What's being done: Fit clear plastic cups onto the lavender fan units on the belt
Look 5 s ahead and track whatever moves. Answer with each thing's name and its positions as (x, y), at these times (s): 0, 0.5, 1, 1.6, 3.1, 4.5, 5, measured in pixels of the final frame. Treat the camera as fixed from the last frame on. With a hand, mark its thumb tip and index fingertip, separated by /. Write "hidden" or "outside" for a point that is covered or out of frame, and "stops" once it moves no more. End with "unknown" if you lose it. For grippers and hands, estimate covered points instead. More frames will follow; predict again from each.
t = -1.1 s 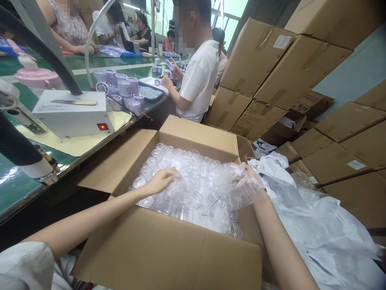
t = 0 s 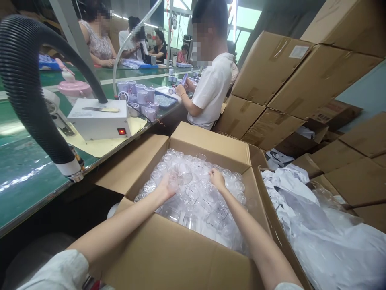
bunch of thin clear plastic bags: (212, 192) (215, 183) (207, 193) (251, 193) (204, 191) (190, 197) (218, 184)
clear plastic cup: hidden hidden hidden hidden (185, 181) (177, 176) hidden
right hand: (207, 171)/(209, 170) (214, 164)/(215, 166) (205, 172)/(205, 176) (254, 166)/(256, 175) (202, 172)/(202, 173) (183, 180)/(182, 175) (216, 164)/(213, 168)

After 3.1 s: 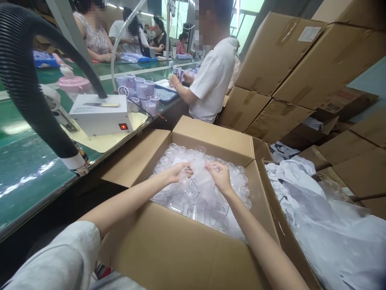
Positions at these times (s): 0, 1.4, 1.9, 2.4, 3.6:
bunch of thin clear plastic bags: (206, 184) (192, 190) (220, 176) (237, 175) (195, 176)
clear plastic cup: (188, 175) (180, 170) hidden hidden hidden
left hand: (190, 161)/(194, 163) (184, 157)/(184, 157) (174, 195)/(177, 190) unknown
right hand: (205, 166)/(204, 167) (185, 174)/(184, 169) (218, 157)/(216, 161) (234, 164)/(239, 172) (191, 158)/(191, 161)

